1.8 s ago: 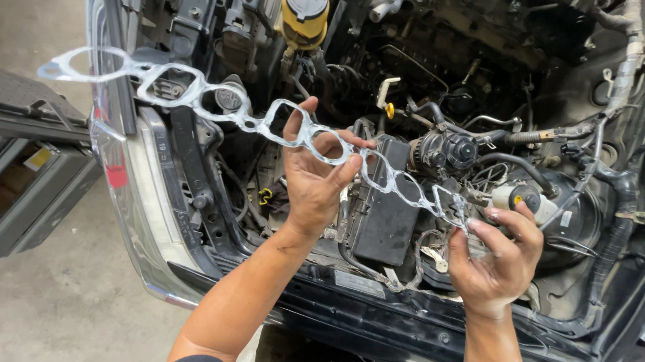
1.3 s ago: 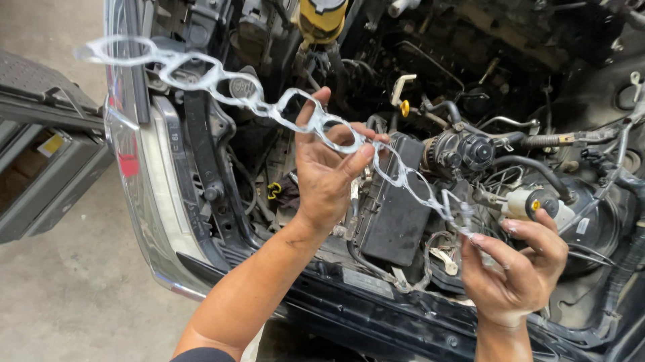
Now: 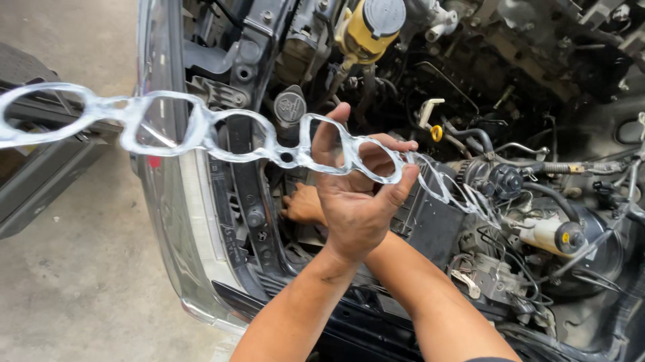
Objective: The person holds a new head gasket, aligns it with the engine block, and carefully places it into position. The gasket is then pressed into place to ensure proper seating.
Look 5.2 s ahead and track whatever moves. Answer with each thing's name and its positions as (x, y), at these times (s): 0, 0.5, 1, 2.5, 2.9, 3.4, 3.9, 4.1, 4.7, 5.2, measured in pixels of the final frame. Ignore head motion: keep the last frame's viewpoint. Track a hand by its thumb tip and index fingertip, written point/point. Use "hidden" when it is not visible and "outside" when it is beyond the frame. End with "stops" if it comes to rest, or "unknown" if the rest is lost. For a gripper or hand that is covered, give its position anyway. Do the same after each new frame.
long metal gasket with port holes: (317, 153) (304, 151) (305, 149) (336, 146) (362, 157) (368, 163) (361, 162) (361, 166) (355, 172) (401, 214)
dark work glove with yellow cuff: hidden hidden hidden hidden hidden hidden hidden hidden (368, 256) (384, 253)
left hand: (411, 172)/(344, 116) (397, 165)/(326, 108) (393, 165)/(323, 109) (409, 166)/(348, 119) (423, 168)/(369, 127) (420, 174)/(365, 132) (412, 172)/(360, 134) (410, 176)/(356, 141) (396, 181)/(346, 163) (462, 227)/(415, 184)
right hand: (288, 214)/(289, 211) (300, 222)/(302, 220) (302, 224)/(302, 221) (306, 217)/(300, 207) (301, 211)/(293, 200) (304, 214)/(295, 200) (304, 210)/(292, 193) (306, 209)/(296, 188) (378, 251)/(371, 241) (444, 361)/(440, 336)

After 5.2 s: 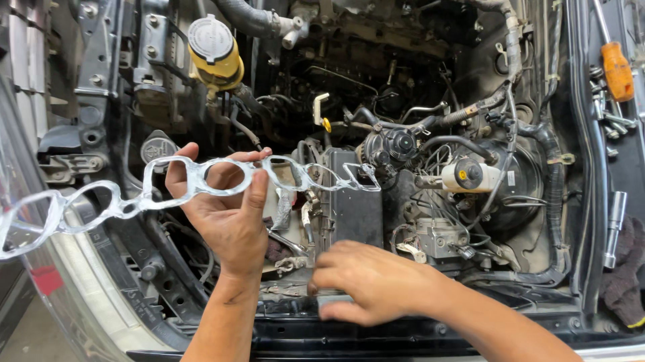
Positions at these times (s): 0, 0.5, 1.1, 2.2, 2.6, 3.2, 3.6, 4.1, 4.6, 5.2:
long metal gasket with port holes: (186, 183) (250, 193) (295, 197) (316, 196) (319, 192) (329, 196) (333, 149) (366, 104) (384, 77) (400, 47)
left hand: (265, 175)/(198, 150) (337, 200)/(283, 153) (365, 216)/(329, 162) (382, 226)/(350, 170) (383, 231)/(352, 171) (384, 237)/(357, 178) (383, 229)/(352, 174) (269, 112)/(274, 109) (310, 63)/(311, 70) (339, 18)/(333, 49)
right hand: (325, 319)/(320, 295) (398, 276)/(430, 213) (386, 245)/(407, 180) (395, 226)/(415, 180) (399, 219)/(422, 179) (409, 198)/(431, 173) (417, 188)/(444, 161) (442, 134)/(467, 108) (442, 100)/(457, 73) (440, 59)/(449, 33)

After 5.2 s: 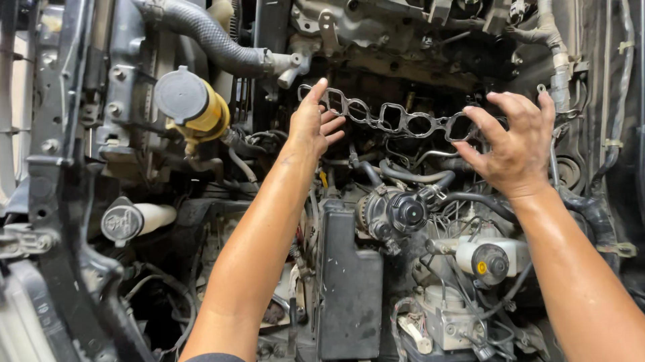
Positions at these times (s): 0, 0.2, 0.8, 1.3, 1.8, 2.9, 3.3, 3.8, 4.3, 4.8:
long metal gasket with port holes: (403, 121) (412, 109) (393, 94) (405, 95) (408, 91) (416, 88) (414, 86) (414, 80) (408, 81) (407, 81)
left hand: (323, 80)/(322, 106) (328, 72)/(324, 96) (315, 79)/(318, 94) (342, 77)/(345, 82) (347, 78)/(352, 82) (357, 73)/(360, 76) (356, 68)/(359, 71) (356, 54)/(357, 62) (350, 56)/(348, 63) (352, 56)/(351, 69)
right hand: (458, 142)/(473, 115) (456, 127)/(465, 97) (431, 110)/(438, 85) (443, 109)/(456, 86) (440, 104)/(456, 83) (497, 95)/(504, 86) (495, 92)/(506, 78) (489, 86)/(504, 73) (480, 87)/(495, 72) (476, 86)/(494, 73)

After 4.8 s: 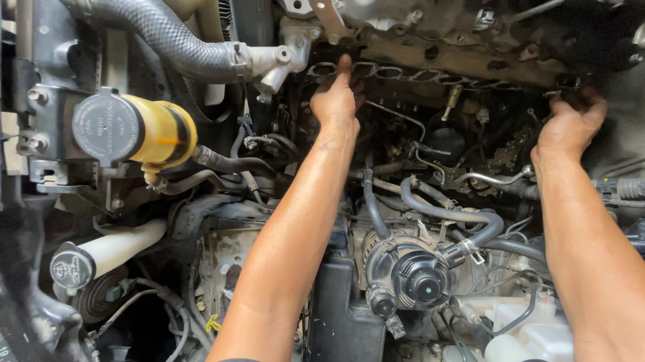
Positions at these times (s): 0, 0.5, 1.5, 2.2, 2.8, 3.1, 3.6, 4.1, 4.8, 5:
left hand: (349, 42)/(353, 59) (350, 39)/(353, 56) (353, 39)/(359, 47) (354, 32)/(349, 38) (345, 34)/(343, 47) (344, 32)/(332, 53) (336, 29)/(331, 57) (334, 29)/(340, 47) (349, 28)/(348, 44) (350, 28)/(351, 45)
right hand: (556, 84)/(592, 61) (579, 70)/(594, 67) (570, 73)/(590, 55) (561, 75)/(585, 55) (562, 76)/(582, 54) (563, 74)/(584, 57) (562, 75)/(584, 52) (566, 72)/(592, 57) stops

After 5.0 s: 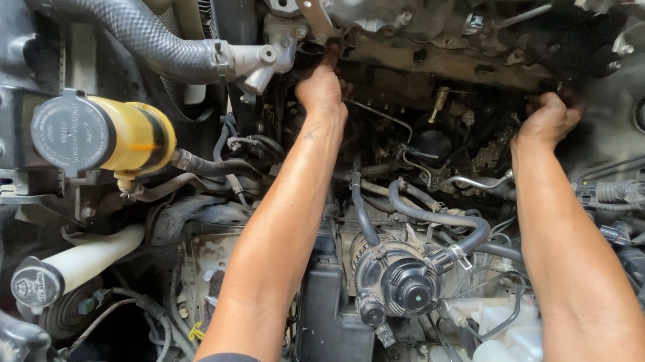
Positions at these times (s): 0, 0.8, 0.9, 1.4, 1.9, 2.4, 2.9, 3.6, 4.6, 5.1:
left hand: (336, 32)/(338, 49) (335, 28)/(334, 51) (333, 31)/(333, 50) (330, 30)/(336, 42) (333, 37)/(337, 55) (332, 38)/(337, 55) (336, 41)/(341, 59) (342, 110)/(336, 100) unknown
right hand: (550, 82)/(578, 65) (547, 81)/(578, 63) (546, 81)/(576, 60) (525, 93)/(546, 83) (464, 129)/(470, 98) (458, 130)/(461, 85) (457, 129)/(458, 80) (459, 128)/(459, 84) (382, 229)/(402, 199) outside

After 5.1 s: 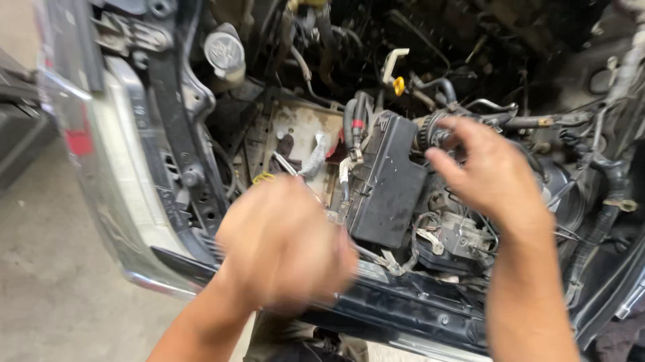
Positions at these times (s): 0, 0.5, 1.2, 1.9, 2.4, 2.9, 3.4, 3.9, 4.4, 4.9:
dark work glove with yellow cuff: (282, 161) (291, 169) (283, 173) (399, 160) (369, 150) (384, 146) (384, 144) (363, 152) (377, 155) (382, 162)
left hand: (333, 237)/(334, 214) (278, 176)/(273, 171) (288, 180)/(287, 169) (416, 184)/(418, 171) (396, 155)/(408, 165) (387, 146)/(414, 170) (391, 143)/(409, 155) (371, 130)/(389, 148) (401, 178)/(399, 198) (400, 187)/(406, 180)
right hand: (429, 152)/(439, 120) (391, 193)/(403, 164) (389, 199)/(400, 167) (429, 172)/(422, 164) (413, 180)/(410, 166) (434, 163)/(429, 168) (390, 200)/(393, 164) (406, 209)/(398, 158) (386, 204)/(409, 150) (399, 198)/(396, 167)

